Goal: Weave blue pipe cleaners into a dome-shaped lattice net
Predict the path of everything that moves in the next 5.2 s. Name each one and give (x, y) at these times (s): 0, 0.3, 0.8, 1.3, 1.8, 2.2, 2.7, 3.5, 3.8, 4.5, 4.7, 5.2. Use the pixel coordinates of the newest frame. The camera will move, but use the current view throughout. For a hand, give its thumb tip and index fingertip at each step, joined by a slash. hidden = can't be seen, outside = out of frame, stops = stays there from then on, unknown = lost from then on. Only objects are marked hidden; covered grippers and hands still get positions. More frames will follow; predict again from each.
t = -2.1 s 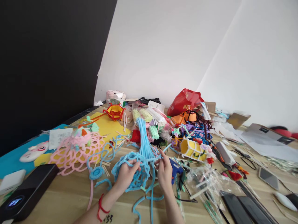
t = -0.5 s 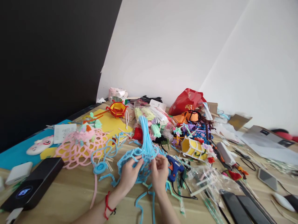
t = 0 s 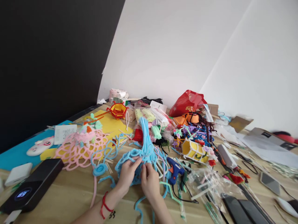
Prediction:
left hand: (142, 159)/(142, 158) (142, 159)/(143, 158) (142, 157)/(142, 157) (143, 160)/(145, 164) (144, 161)/(145, 162) (144, 161)/(146, 161) (143, 159)/(144, 160) (142, 159)/(144, 160) (143, 160)/(145, 160) (145, 158)/(144, 159) (144, 159)/(146, 161) (144, 159)/(143, 164)
right hand: (144, 167)/(141, 172) (133, 189)/(137, 194) (133, 176)/(131, 193) (143, 163)/(142, 165) (145, 163)/(146, 168) (142, 167)/(143, 171) (138, 179)/(135, 181) (145, 162)/(145, 166) (145, 161)/(144, 166) (144, 164)/(145, 170) (146, 163)/(145, 169) (142, 166)/(143, 176)

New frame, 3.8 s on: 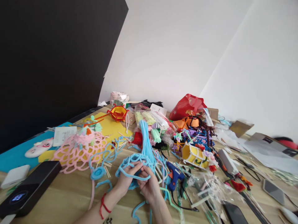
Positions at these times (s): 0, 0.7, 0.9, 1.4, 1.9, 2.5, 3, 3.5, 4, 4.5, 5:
blue pipe cleaner lattice dome: (134, 167) (134, 168) (135, 168) (132, 169) (131, 171) (131, 170) (129, 178) (130, 177) stops
left hand: (142, 165)/(144, 164) (144, 163)/(143, 164) (143, 164)/(145, 166) (143, 163)/(142, 168) (143, 166)/(142, 172) (132, 160)/(135, 162) (138, 161)/(139, 174) (137, 157)/(139, 162) (137, 158)/(139, 164) (141, 159)/(143, 169) (148, 172)/(144, 172)
right hand: (144, 166)/(143, 171) (144, 168)/(144, 175) (145, 168)/(144, 174) (140, 171)/(142, 182) (141, 170)/(141, 182) (143, 169)/(144, 179) (142, 173)/(145, 159) (144, 168)/(145, 166) (145, 168)/(146, 164) (147, 167)/(147, 164) (148, 168)/(147, 166)

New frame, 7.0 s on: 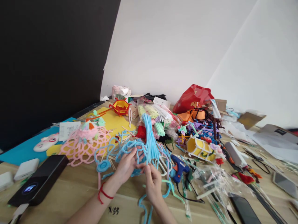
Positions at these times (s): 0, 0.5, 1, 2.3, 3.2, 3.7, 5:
blue pipe cleaner lattice dome: (132, 155) (132, 156) (135, 158) (136, 162) (137, 158) (137, 160) (136, 161)
left hand: (139, 149)/(140, 149) (139, 149)/(141, 148) (145, 156)/(146, 158) (150, 166)/(151, 161) (148, 172)/(152, 167) (149, 165)/(149, 155) (147, 161)/(150, 158)
right hand: (147, 168)/(141, 175) (152, 166)/(147, 159) (149, 167)/(148, 159) (154, 158)/(152, 161) (155, 160)/(153, 154) (155, 161)/(151, 157) (152, 162)/(149, 161)

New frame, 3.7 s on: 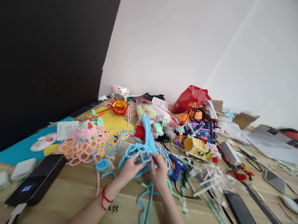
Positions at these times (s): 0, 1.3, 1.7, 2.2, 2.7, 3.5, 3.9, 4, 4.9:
left hand: (147, 163)/(148, 154) (146, 160)/(148, 157) (146, 164)/(145, 166) (144, 159)/(146, 158) (146, 160)/(147, 158) (143, 155)/(143, 159) (144, 157)/(145, 159) (143, 156)/(145, 159) (147, 158)/(148, 155)

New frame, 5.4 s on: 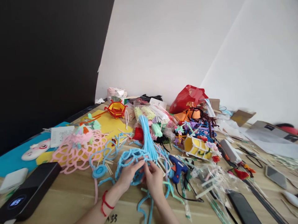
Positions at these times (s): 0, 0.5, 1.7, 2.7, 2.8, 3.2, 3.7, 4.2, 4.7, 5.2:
blue pipe cleaner lattice dome: (132, 165) (132, 165) (133, 166) (133, 166) (132, 165) (136, 154) (141, 155) (140, 155) (138, 156) (138, 158)
right hand: (144, 162)/(142, 165) (145, 161)/(143, 171) (145, 166)/(148, 179) (147, 168)/(147, 181) (150, 162)/(142, 181) (154, 155)/(143, 160) (151, 159)/(148, 159) (153, 158)/(148, 163) (145, 166)/(145, 160) (158, 161)/(151, 166)

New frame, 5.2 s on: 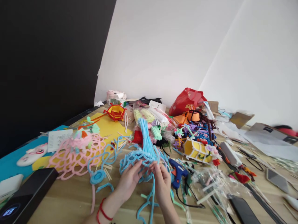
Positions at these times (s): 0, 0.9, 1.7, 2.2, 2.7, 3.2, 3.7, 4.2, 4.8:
blue pipe cleaner lattice dome: (138, 163) (132, 166) (130, 166) (131, 167) (131, 168) (129, 168) (134, 166) (136, 165) (139, 164)
left hand: (142, 162)/(142, 161) (137, 158)/(136, 157) (135, 157)/(135, 156) (144, 171)/(145, 160) (148, 175)/(149, 167) (148, 171)/(148, 168) (146, 177)/(145, 167) (149, 185)/(146, 186) (142, 163)/(144, 162)
right hand: (157, 166)/(151, 171) (153, 167)/(153, 168) (149, 166)/(148, 177) (150, 166)/(151, 173) (149, 167)/(151, 174) (153, 160)/(150, 176) (151, 162)/(144, 163) (155, 159)/(148, 165) (150, 165)/(149, 164)

